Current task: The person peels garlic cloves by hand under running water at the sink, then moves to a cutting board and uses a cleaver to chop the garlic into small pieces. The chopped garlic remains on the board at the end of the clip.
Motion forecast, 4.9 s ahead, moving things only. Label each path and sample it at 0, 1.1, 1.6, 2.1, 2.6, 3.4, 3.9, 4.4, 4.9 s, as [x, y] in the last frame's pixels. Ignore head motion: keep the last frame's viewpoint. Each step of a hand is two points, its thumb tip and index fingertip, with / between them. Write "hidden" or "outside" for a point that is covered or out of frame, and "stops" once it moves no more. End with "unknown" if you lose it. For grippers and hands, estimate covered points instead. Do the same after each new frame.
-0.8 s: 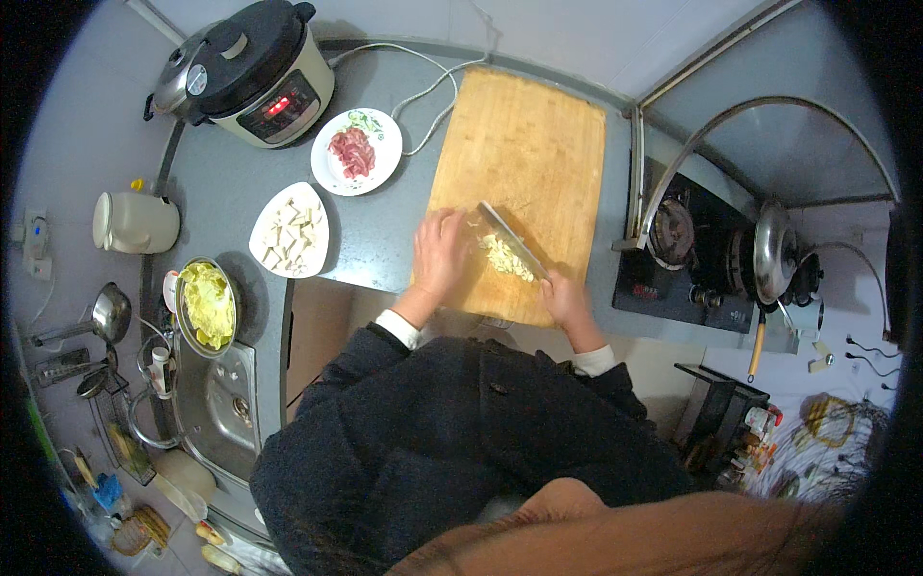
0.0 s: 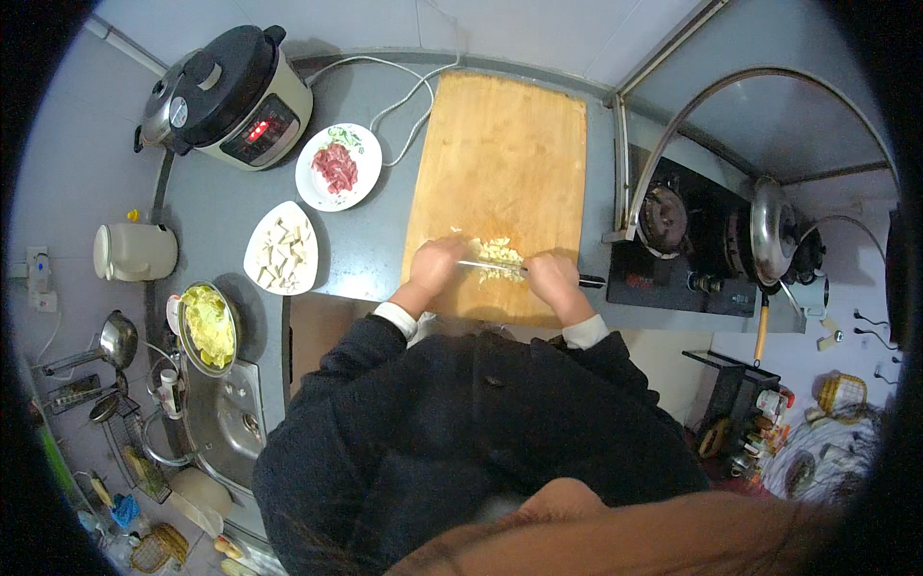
steel cleaver with black handle: [512, 268] [505, 233] [509, 235] [527, 246] [511, 245] [488, 242] [498, 242] [516, 245] [532, 245]
left hand: [459, 258]/[459, 255] [462, 243]/[453, 239] [453, 236]/[453, 234] [458, 252]/[455, 236] [471, 258]/[471, 255] [464, 258]/[463, 258] [464, 281]/[462, 278] [468, 269]/[465, 269] [498, 290]/[497, 285]
right hand: [528, 273]/[532, 270] [525, 228]/[527, 231] [524, 239]/[526, 235] [544, 285]/[544, 282] [529, 286]/[534, 280] [504, 285]/[508, 282] [508, 283]/[511, 283] [529, 290]/[533, 284] [538, 290]/[543, 284]

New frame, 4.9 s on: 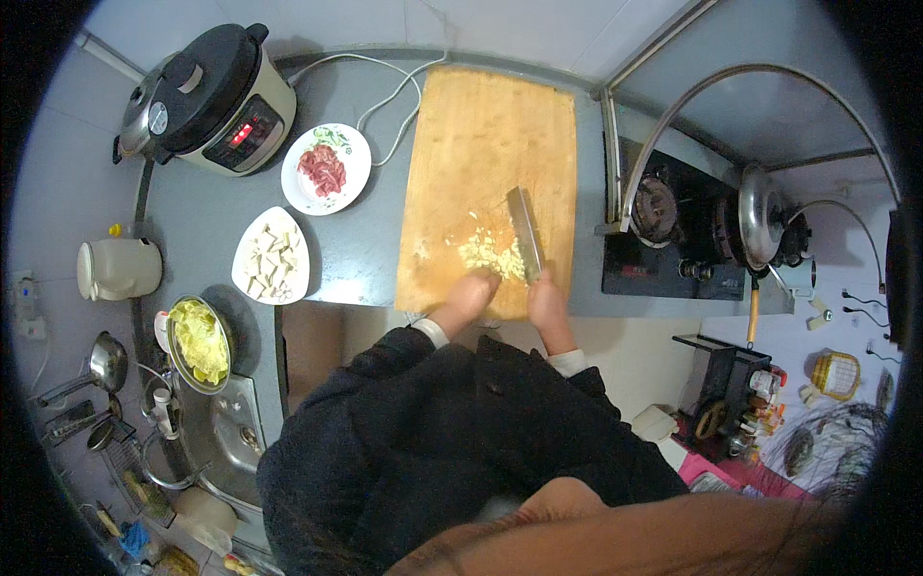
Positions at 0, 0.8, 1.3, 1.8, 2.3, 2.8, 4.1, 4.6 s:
steel cleaver with black handle: [526, 240] [521, 247] [504, 245] [525, 260] [541, 274] [491, 277] [522, 218] [522, 218]
pile of chopped garlic: [492, 253] [490, 255] [480, 256] [483, 262] [487, 271] [487, 271] [487, 271] [482, 281]
left hand: [494, 287]/[492, 282] [456, 272]/[453, 270] [459, 275]/[455, 277] [513, 284]/[506, 239] [470, 231]/[467, 213] [543, 262]/[534, 221] [469, 244]/[490, 238] [503, 276]/[497, 255]
right hand: [534, 285]/[539, 279] [529, 291]/[533, 281] [515, 289]/[518, 278] [531, 296]/[529, 292] [561, 317]/[560, 304] [537, 316]/[535, 304] [497, 276]/[488, 252] [516, 273]/[512, 262]

